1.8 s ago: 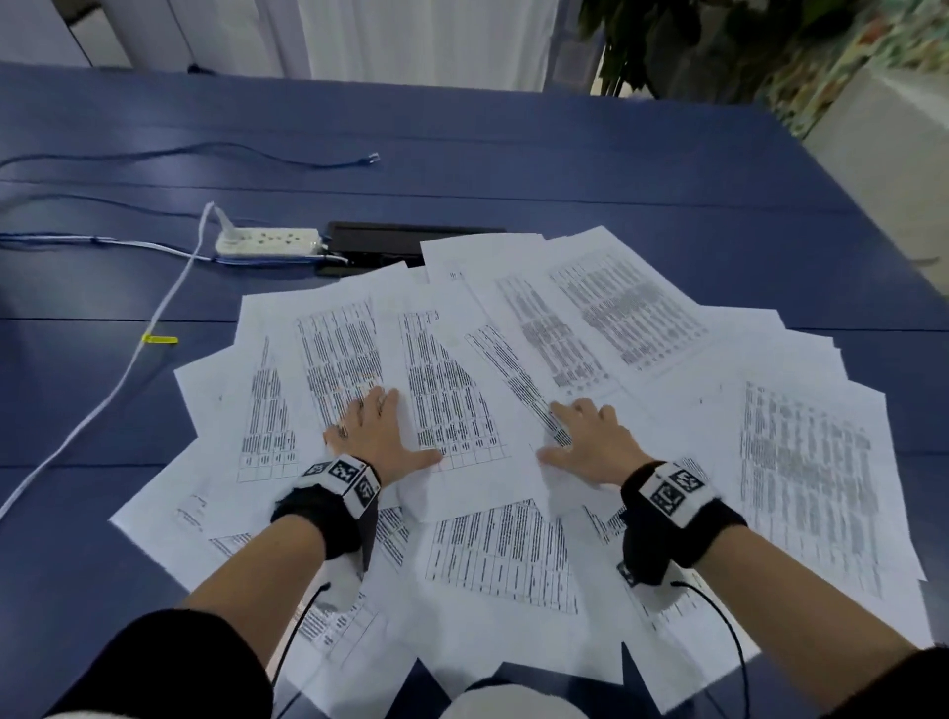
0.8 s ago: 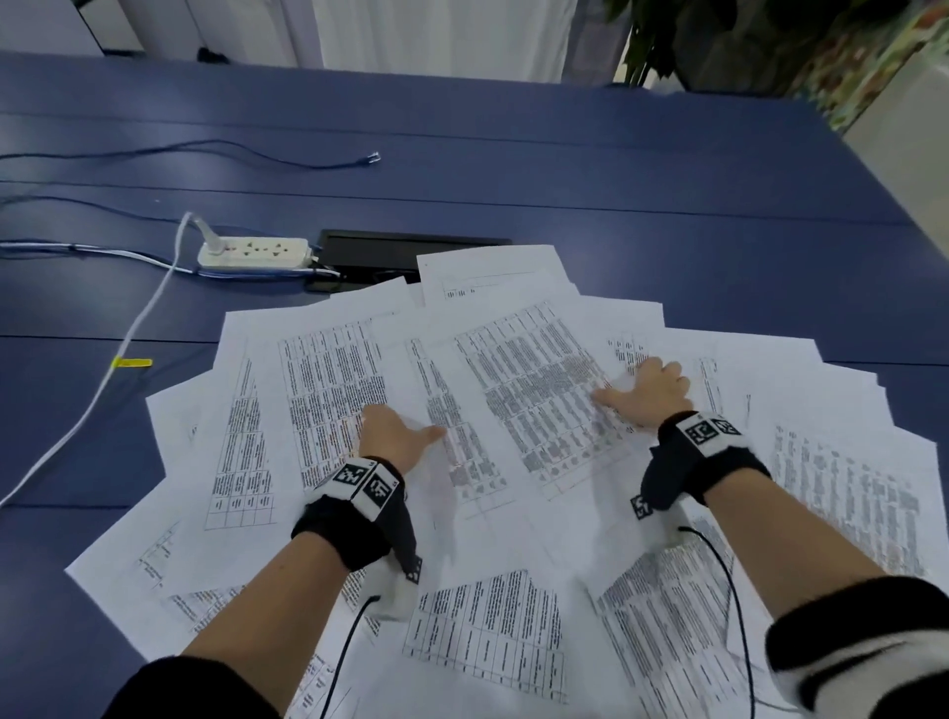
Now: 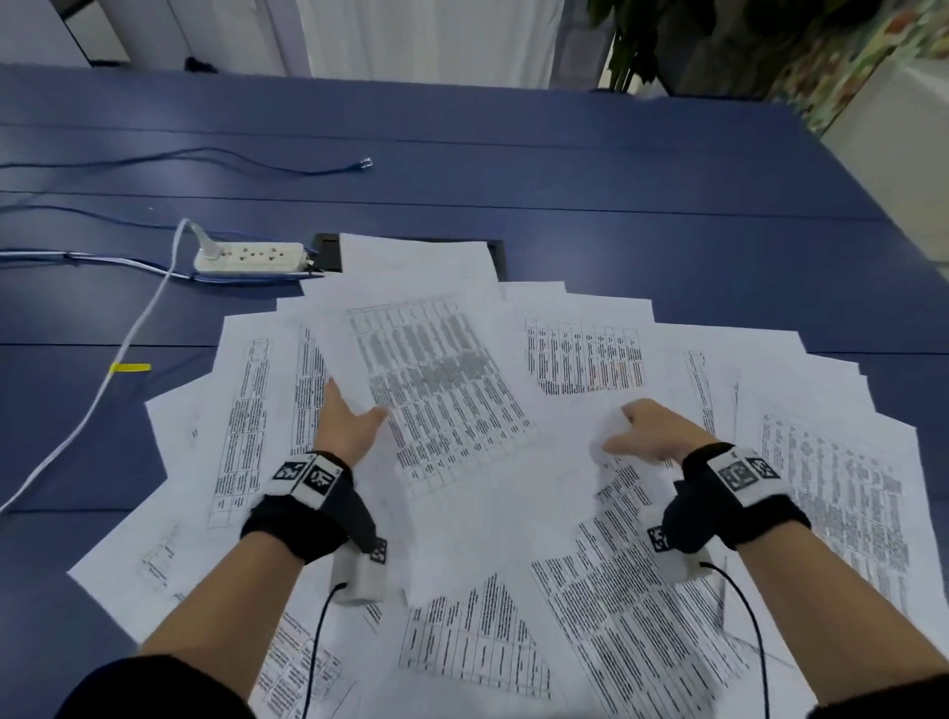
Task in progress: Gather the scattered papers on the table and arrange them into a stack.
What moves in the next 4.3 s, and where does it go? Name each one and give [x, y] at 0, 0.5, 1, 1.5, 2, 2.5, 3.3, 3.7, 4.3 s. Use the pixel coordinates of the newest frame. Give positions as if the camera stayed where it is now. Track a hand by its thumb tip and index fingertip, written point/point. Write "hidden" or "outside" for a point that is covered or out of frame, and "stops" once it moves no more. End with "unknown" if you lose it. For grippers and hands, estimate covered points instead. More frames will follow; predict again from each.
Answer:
stack of printed papers: [452, 415] [448, 465] [506, 476] [464, 437] [425, 419] [384, 432] [404, 489] [419, 500] [401, 475]
left hand: [386, 403]/[342, 378] [370, 451]/[352, 424] [395, 453]/[382, 421] [292, 416]/[204, 416] [285, 411]/[225, 397] [292, 383]/[281, 370] [344, 472]/[321, 437] [349, 485]/[333, 456] [328, 458]/[317, 442]
right hand: [602, 444]/[609, 437] [588, 382]/[604, 378] [570, 409]/[584, 440] [531, 404]/[536, 387] [499, 382]/[514, 364] [460, 410]/[463, 392] [513, 462]/[555, 415] [609, 488]/[701, 468] [596, 458]/[694, 461]

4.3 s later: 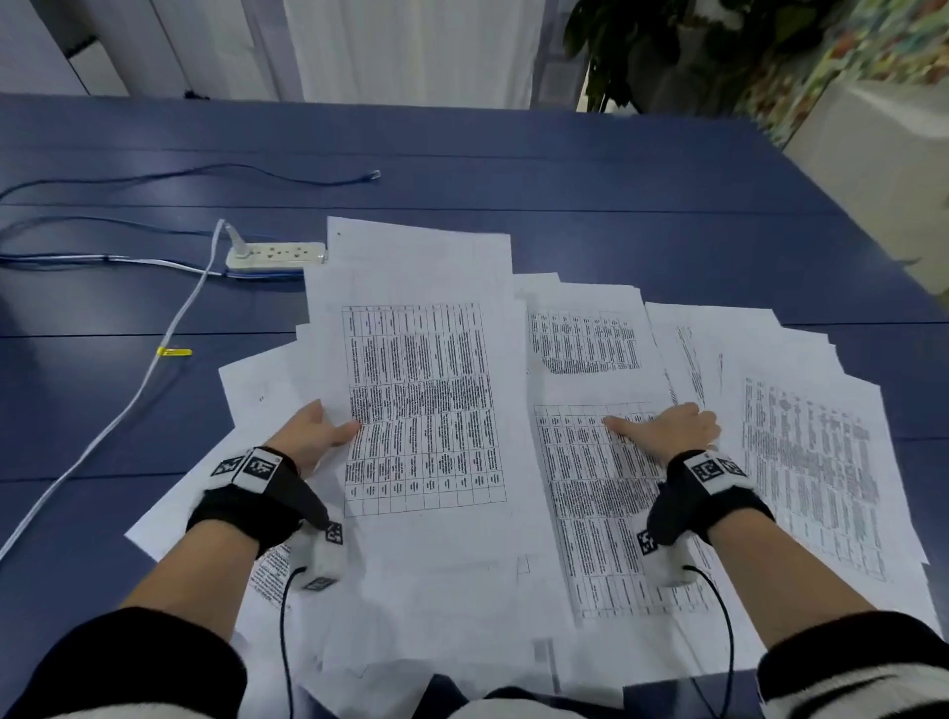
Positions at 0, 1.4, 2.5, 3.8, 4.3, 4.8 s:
stack of printed papers: [427, 437] [536, 468] [544, 452] [548, 437] [538, 438] [537, 427]
loose printed sheets: hidden hidden hidden [302, 368] [315, 358] [337, 382]
left hand: [363, 420]/[349, 411] [474, 423]/[445, 406] [452, 408]/[408, 382] [429, 409]/[362, 373] [375, 408]/[331, 389] [360, 412]/[325, 396]
right hand: [600, 416]/[686, 417] [636, 410]/[631, 392] [609, 411]/[607, 404] [599, 402]/[598, 397] [584, 401]/[586, 393] [581, 395]/[581, 379]

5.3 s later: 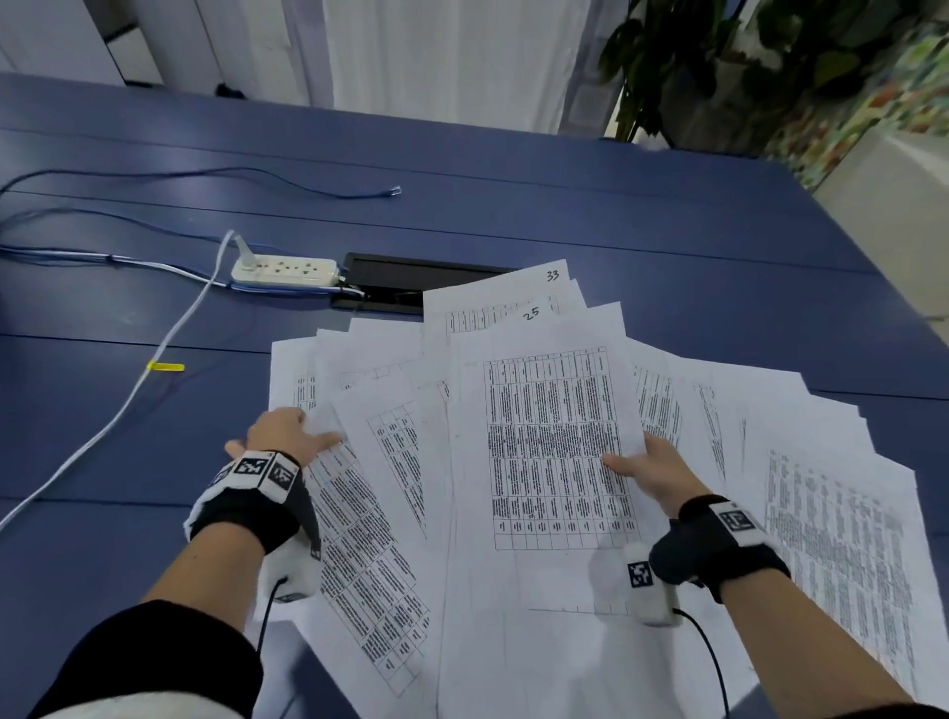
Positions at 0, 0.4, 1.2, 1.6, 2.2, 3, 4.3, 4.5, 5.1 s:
stack of printed papers: [546, 482] [534, 473] [551, 471] [508, 478] [517, 475] [512, 481] [494, 477] [494, 483] [503, 477]
left hand: [339, 433]/[300, 427] [364, 379]/[373, 369] [382, 440]/[339, 422] [372, 445]/[333, 441] [409, 400]/[401, 405] [461, 431]/[415, 405] [404, 429]/[384, 423] [399, 437]/[403, 449] [449, 435]/[427, 432]
right hand: [602, 457]/[601, 442] [593, 459]/[592, 448] [607, 442]/[613, 427] [561, 444]/[564, 429] [573, 451]/[572, 429] [566, 442]/[567, 431] [606, 482]/[613, 491] [617, 465]/[617, 473] [599, 456]/[583, 458]

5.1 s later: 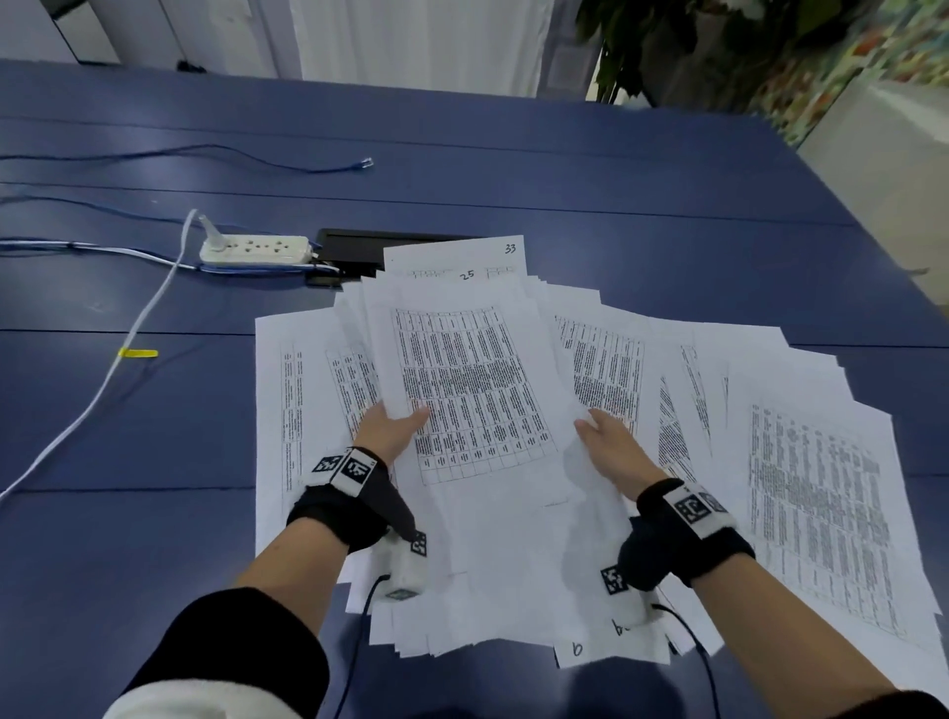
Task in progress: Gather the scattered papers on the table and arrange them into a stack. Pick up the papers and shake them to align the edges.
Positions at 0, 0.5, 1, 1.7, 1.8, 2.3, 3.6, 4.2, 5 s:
stack of printed papers: [486, 445] [495, 448] [500, 448] [492, 444] [492, 443] [454, 411] [498, 398] [547, 165] [581, 198]
left hand: [430, 406]/[410, 405] [423, 411]/[414, 402] [417, 408]/[411, 427] [441, 424]/[396, 395] [438, 429]/[409, 406] [391, 396]/[356, 374] [448, 369]/[425, 352] [465, 202]/[435, 207] [501, 273]/[485, 255]
right hand: [580, 419]/[565, 422] [604, 440]/[594, 450] [588, 438]/[589, 429] [552, 422]/[574, 397] [549, 418]/[566, 385] [537, 390]/[554, 393] [551, 392]/[561, 379] [617, 241]/[626, 221] [624, 277]/[634, 267]

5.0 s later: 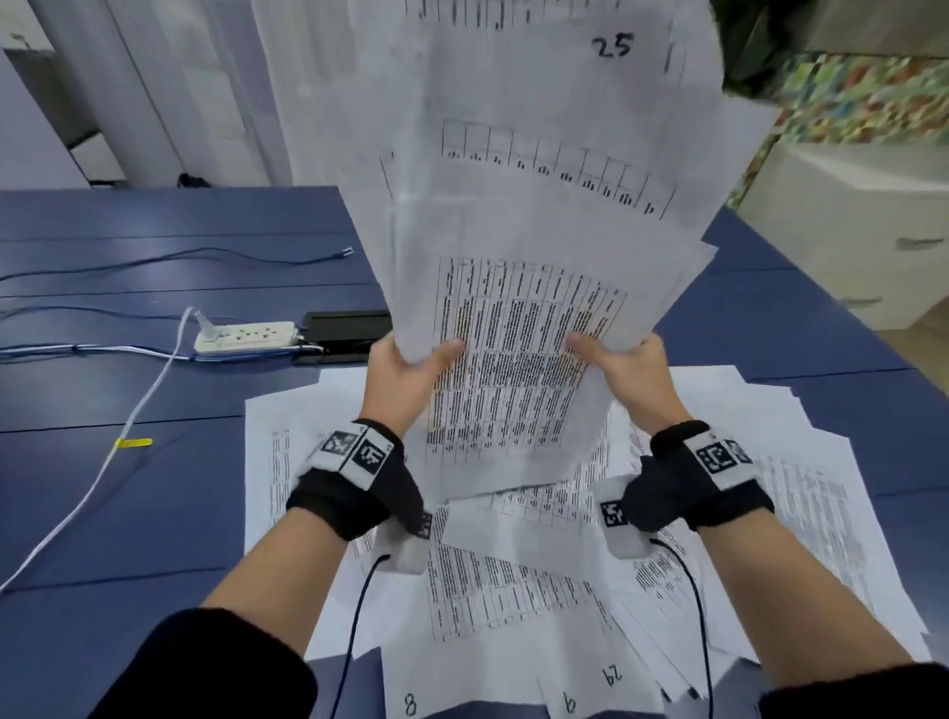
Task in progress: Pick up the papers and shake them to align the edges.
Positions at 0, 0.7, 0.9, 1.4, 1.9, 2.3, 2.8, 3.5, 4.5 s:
stack of printed papers: [519, 274] [544, 266] [540, 274] [544, 330] [509, 456] [524, 518] [548, 516] [545, 502] [618, 512]
fanned pile of printed sheets: [813, 511] [813, 511] [813, 511] [813, 511] [813, 511] [786, 520] [734, 513] [686, 495] hidden
left hand: [457, 342]/[444, 327] [504, 255]/[429, 221] [495, 267]/[472, 249] [476, 375]/[470, 362] [458, 439]/[446, 431] [473, 482]/[460, 486] [496, 479]/[481, 470] [498, 463]/[481, 448] [560, 464]/[539, 457]
right hand: [566, 335]/[574, 326] [597, 294]/[634, 246] [584, 275]/[596, 251] [600, 275]/[614, 260] [557, 426]/[558, 413] [686, 495]/[714, 471] [734, 480]/[781, 460] [667, 458]/[739, 457] [680, 461]/[690, 452]

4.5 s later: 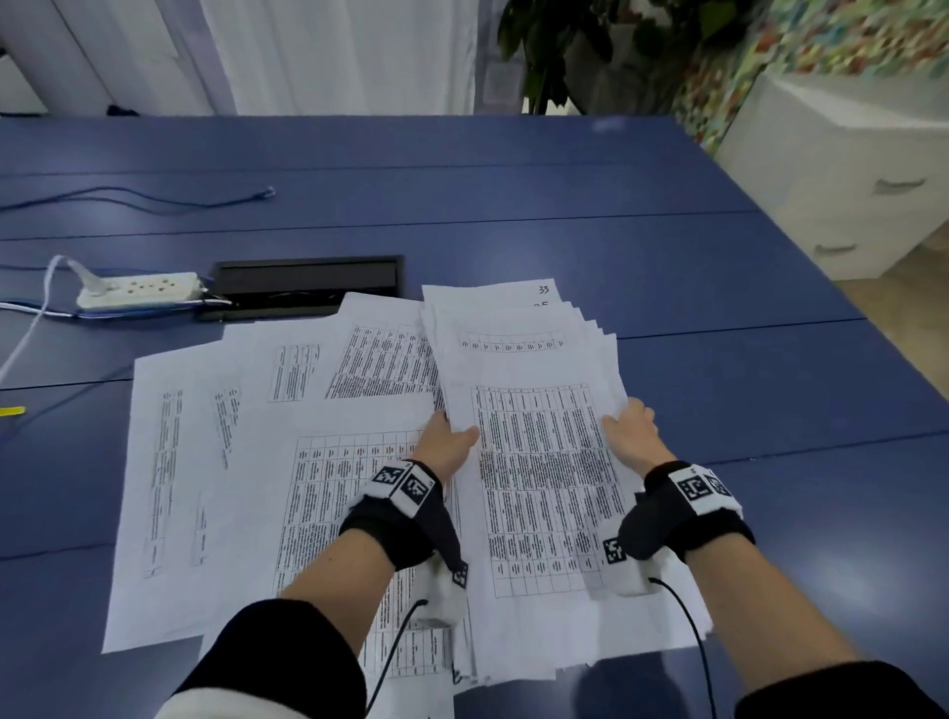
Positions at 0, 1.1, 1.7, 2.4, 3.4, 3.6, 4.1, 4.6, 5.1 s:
stack of printed papers: [541, 474] [342, 527] [321, 449] [312, 451] [355, 489] [360, 504] [393, 503] [441, 505] [436, 512]
fanned pile of printed sheets: hidden [585, 453] [585, 453] [585, 453] [585, 453] [574, 451] [550, 457] hidden hidden
left hand: [478, 426]/[461, 418] [263, 509]/[218, 487] [240, 426]/[234, 396] [220, 420]/[226, 409] [281, 422]/[260, 414] [294, 473]/[245, 422] [325, 468]/[306, 442] [371, 470]/[344, 444] [292, 475]/[240, 431]
right hand: [610, 419]/[624, 410] [423, 477]/[443, 463] [453, 384]/[468, 374] [424, 393]/[431, 386] [440, 418]/[449, 421] [491, 408]/[499, 403] [526, 434]/[596, 426] [547, 453]/[551, 452] [510, 469]/[518, 473]

